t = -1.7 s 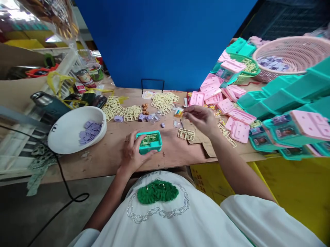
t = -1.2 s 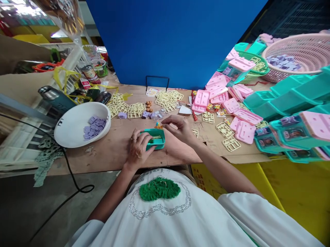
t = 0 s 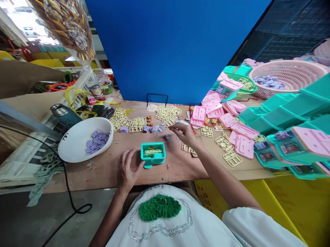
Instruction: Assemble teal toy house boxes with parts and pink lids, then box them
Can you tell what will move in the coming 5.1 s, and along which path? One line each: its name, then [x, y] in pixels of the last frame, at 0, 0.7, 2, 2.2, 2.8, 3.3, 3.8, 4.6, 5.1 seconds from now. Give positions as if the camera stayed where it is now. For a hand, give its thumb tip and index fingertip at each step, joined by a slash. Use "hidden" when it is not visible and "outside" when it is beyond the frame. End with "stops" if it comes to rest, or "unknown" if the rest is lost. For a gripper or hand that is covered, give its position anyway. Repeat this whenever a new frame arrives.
small orange toy figure: hidden hidden [162, 119] [169, 137] hidden hidden hidden hidden hidden
left hand: [142, 160]/[136, 149] [135, 157]/[131, 148] [147, 161]/[141, 148] [152, 154]/[151, 151] [153, 146]/[153, 144] [152, 142]/[152, 142] [151, 140]/[150, 140] [135, 155]/[133, 150] [133, 154]/[131, 149]
right hand: [171, 128]/[168, 129] [166, 126]/[162, 125] [164, 122]/[161, 120] [171, 140]/[168, 136] [165, 156]/[164, 155] [161, 146]/[160, 145] [158, 148]/[159, 150] [156, 149]/[153, 139] unknown

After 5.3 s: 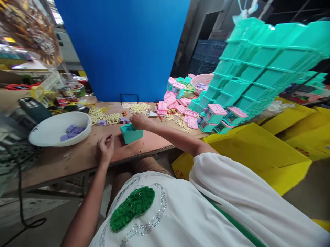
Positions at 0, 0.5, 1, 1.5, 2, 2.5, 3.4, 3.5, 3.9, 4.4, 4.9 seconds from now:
teal toy house box: [131, 133] [131, 132] [132, 124] [128, 125] [130, 121] [130, 121] [132, 127] stops
clear plastic window piece: hidden hidden hidden hidden [135, 113] [131, 113] [136, 118] [136, 121] [136, 123] stops
left hand: [113, 136]/[111, 135] [112, 139]/[112, 138] [133, 133]/[126, 121] [128, 132]/[126, 122] [135, 113]/[133, 115] [131, 113]/[128, 117] [136, 131]/[131, 120] [136, 131]/[132, 122] [136, 130]/[132, 123] [136, 130]/[135, 124] [137, 129]/[133, 122]
right hand: [134, 126]/[132, 123] [139, 124]/[134, 128] [146, 115]/[142, 117] [141, 113]/[142, 117] [140, 108]/[139, 115] [136, 111]/[135, 114] [133, 115]/[139, 121] [133, 117]/[138, 123] [132, 120]/[138, 125] [133, 119]/[138, 125] [131, 124]/[137, 123]

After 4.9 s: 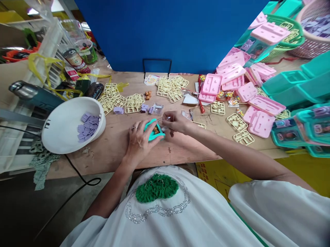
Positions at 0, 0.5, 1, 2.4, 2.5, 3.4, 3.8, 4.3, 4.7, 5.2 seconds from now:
teal toy house box: [154, 130] [154, 130] [154, 130] [148, 133] [149, 132] [152, 134] [150, 138] stops
clear plastic window piece: [161, 126] [161, 127] [162, 128] [155, 129] [155, 129] [158, 133] stops
left hand: [162, 135]/[157, 121] [161, 135]/[158, 122] [160, 135]/[157, 122] [153, 139]/[134, 120] [152, 140]/[133, 121] [151, 144]/[139, 122] [147, 148]/[133, 122] [92, 133]/[93, 130] [80, 122]/[81, 118] [78, 119]/[75, 120]
right hand: [155, 123]/[164, 123] [155, 126]/[166, 128] [158, 127]/[166, 129] [156, 130]/[149, 127] [159, 127]/[154, 117] [155, 142]/[159, 119] [159, 139]/[162, 118] [162, 138]/[161, 122] [168, 134]/[165, 123] [166, 134]/[161, 123]

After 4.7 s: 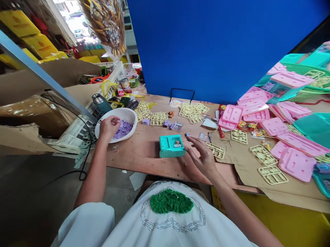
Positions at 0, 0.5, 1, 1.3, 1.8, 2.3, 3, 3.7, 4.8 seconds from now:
small purple window piece: hidden [120, 123] [135, 126] [163, 139] [163, 144] [170, 147] [169, 142] [171, 143] hidden
left hand: [120, 123]/[121, 121] [122, 121]/[118, 121] [134, 125]/[130, 125] [162, 140]/[159, 139] [161, 144]/[162, 144] [163, 152]/[166, 141] [168, 144]/[170, 143] [177, 155]/[166, 138] [176, 154]/[166, 139]
right hand: [186, 147]/[185, 137] [184, 146]/[182, 136] [182, 144]/[177, 138] [166, 143]/[164, 140] [164, 147]/[164, 146] [165, 146]/[173, 152] [169, 142]/[173, 146] [170, 142]/[173, 146] [170, 144]/[170, 149]

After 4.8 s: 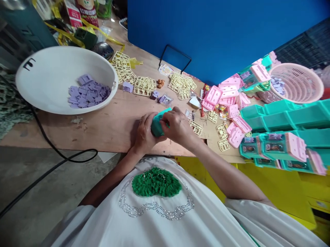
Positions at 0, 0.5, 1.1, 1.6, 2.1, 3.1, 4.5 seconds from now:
purple toy door piece: [156, 95] [156, 95] [156, 95] [156, 95] [156, 95] [155, 95] [156, 101]
left hand: [167, 132]/[158, 114] [170, 133]/[158, 114] [156, 134]/[152, 112] [159, 119]/[154, 112] [158, 112]/[149, 104] [164, 101]/[159, 92] [162, 99]/[163, 99]
right hand: [162, 121]/[162, 126] [163, 121]/[163, 125] [170, 99]/[171, 99] [170, 108]/[172, 101] [164, 102]/[163, 95] [167, 94]/[163, 97] [174, 116]/[164, 94]

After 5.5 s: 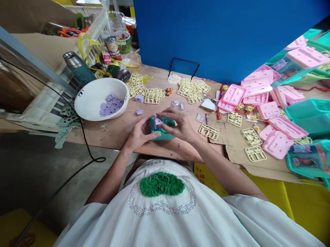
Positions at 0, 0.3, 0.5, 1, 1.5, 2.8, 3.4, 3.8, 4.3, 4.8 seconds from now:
purple toy door piece: [158, 123] [157, 124] [156, 124] [156, 125] [157, 127] [158, 127] [158, 125] [158, 126] [158, 128] [157, 131]
left hand: [161, 134]/[157, 116] [160, 135]/[156, 116] [159, 135]/[155, 117] [156, 127]/[156, 120] [158, 127]/[160, 121] [162, 136]/[154, 118] [162, 138]/[153, 120] [162, 138]/[155, 120] [161, 141]/[154, 120] [161, 143]/[154, 120]
right hand: [159, 124]/[154, 116] [158, 125]/[152, 120] [158, 125]/[153, 121] [159, 125]/[153, 121] [162, 127]/[155, 124] [161, 126]/[154, 125] [162, 129]/[155, 116] [160, 129]/[155, 123] [163, 132]/[159, 118] [161, 132]/[158, 123]

